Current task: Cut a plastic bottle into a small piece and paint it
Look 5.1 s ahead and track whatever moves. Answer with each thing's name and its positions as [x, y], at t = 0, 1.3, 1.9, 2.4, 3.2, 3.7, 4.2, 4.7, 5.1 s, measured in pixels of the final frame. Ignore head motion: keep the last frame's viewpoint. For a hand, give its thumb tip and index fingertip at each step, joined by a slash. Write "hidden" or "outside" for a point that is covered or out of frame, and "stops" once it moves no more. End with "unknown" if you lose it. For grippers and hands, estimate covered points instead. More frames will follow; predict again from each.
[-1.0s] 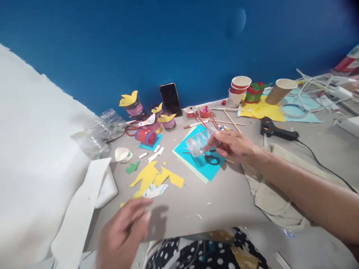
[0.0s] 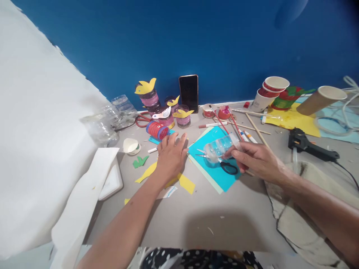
clear plastic bottle piece: [220, 149] [221, 160] [218, 158] [216, 161] stops
left hand: [185, 148]/[186, 136] [214, 172]/[207, 149] [207, 161]/[198, 142] [217, 181]/[202, 144] [221, 174]/[210, 164] [223, 174]/[212, 161] [220, 174]/[214, 167] stops
right hand: [229, 151]/[227, 159] [235, 157]/[222, 159] [231, 167]/[221, 159] [228, 174]/[218, 173] [224, 177]/[213, 179] stops

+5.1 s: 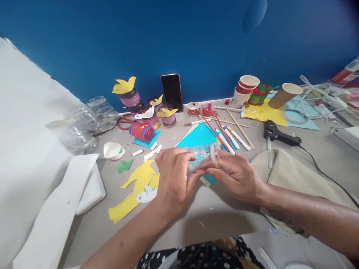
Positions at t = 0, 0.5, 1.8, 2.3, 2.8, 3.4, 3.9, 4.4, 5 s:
left hand: [205, 167]/[197, 160] [207, 170]/[195, 167] [206, 170]/[198, 165] [207, 171]/[196, 165] [205, 170]/[197, 167] [205, 171]/[199, 171] [192, 166]/[199, 167] [193, 169]/[199, 176] [200, 168]/[200, 162]
right hand: [208, 168]/[200, 173] [210, 170]/[199, 173] [211, 170]/[201, 174] [210, 170]/[200, 172] [210, 169]/[201, 171] [209, 168]/[201, 172] [209, 171]/[202, 175] [209, 175]/[204, 180] [211, 167]/[210, 178]

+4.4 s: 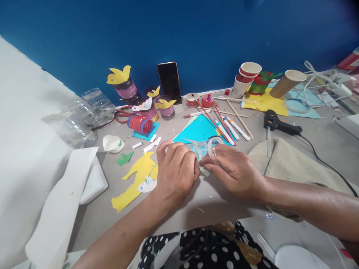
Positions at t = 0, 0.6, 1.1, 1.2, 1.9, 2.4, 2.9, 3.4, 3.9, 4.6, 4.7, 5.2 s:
clear plastic bottle piece: [204, 151] [205, 149] [200, 162] [202, 161] [187, 144] [185, 146] [195, 147] [196, 173] [139, 129] [163, 142] [165, 141] [171, 144]
black-handled scissors: [201, 144] [201, 144] [201, 144] [201, 144] [201, 144] [201, 144] [201, 144] [201, 144] [203, 143] [205, 140] [205, 136] [206, 143]
left hand: [192, 158]/[197, 165] [198, 157]/[198, 151] [205, 181]/[203, 152] [203, 175]/[202, 152] [181, 147]/[193, 142] [190, 149]/[191, 143] [200, 161]/[197, 142] [194, 164]/[195, 152] [147, 133]/[142, 121] [163, 137]/[152, 120] [163, 137]/[153, 120] [167, 140]/[157, 121]
right hand: [207, 164]/[202, 169] [209, 156]/[208, 166] [211, 168]/[208, 157] [217, 170]/[210, 147] [210, 147]/[210, 153] [203, 159]/[200, 144] [201, 165]/[203, 127] [217, 176]/[192, 141] [213, 149]/[209, 145] [208, 145]/[208, 148] [211, 149]/[204, 150] [224, 146]/[219, 179]

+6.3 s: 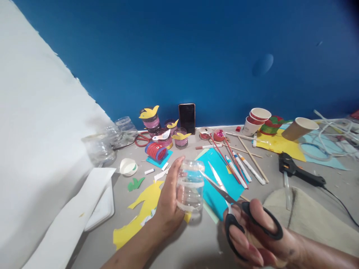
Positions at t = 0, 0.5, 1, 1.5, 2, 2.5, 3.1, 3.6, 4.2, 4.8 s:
clear plastic bottle piece: [190, 186] [194, 186] [200, 191] [202, 193] [204, 198] [199, 196] [197, 200] [205, 204] [206, 205] [225, 208]
black-handled scissors: [232, 203] [228, 203] [227, 207] [229, 205] [235, 205] [245, 181] [221, 186] [227, 190] [221, 185] [221, 185]
left hand: [183, 183]/[180, 160] [185, 184]/[181, 160] [190, 188]/[184, 163] [193, 192]/[187, 166] [193, 193]/[190, 167] [198, 192]/[194, 166] [197, 198]/[192, 166] [202, 201]/[201, 173] [201, 199]/[202, 173] [204, 218]/[208, 175]
right hand: [249, 196]/[245, 248] [247, 206]/[242, 244] [242, 210]/[241, 254] [245, 208]/[236, 255] [254, 204]/[249, 249] [246, 192]/[228, 196] [223, 193]/[228, 185] [228, 200]/[232, 191] [226, 189]/[222, 183] [229, 215]/[218, 180]

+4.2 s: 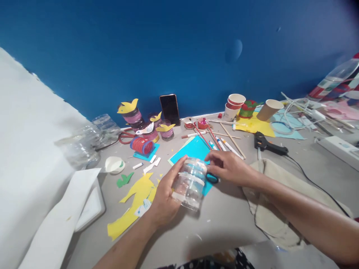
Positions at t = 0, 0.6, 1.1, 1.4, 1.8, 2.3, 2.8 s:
clear plastic bottle piece: [190, 184] [206, 183] [212, 173] [213, 170] [215, 171] [205, 190] [204, 177]
thin strip of white tape: hidden hidden hidden hidden hidden [188, 162] [193, 175]
left hand: [186, 180]/[185, 158] [190, 196]/[189, 158] [205, 182]/[202, 185] [198, 177]/[200, 177] [201, 176]/[205, 182] [179, 162]/[185, 164] [187, 175]/[193, 174]
right hand: [208, 169]/[205, 165] [208, 186]/[201, 162] [204, 204]/[204, 160] [198, 189]/[205, 159] [204, 177]/[211, 163] [211, 203]/[197, 160] [200, 184]/[204, 148]

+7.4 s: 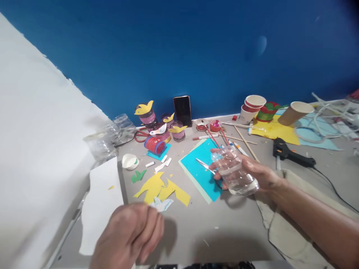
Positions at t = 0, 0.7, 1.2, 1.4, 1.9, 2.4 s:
clear plastic bottle piece: [234, 172] [229, 175] [225, 172] [208, 162] [210, 164] [192, 156]
right hand: [243, 165]/[213, 153] [234, 165]/[210, 155] [241, 156]/[211, 154] [230, 154]/[214, 152] [221, 161]/[225, 165] [217, 170]/[223, 174]

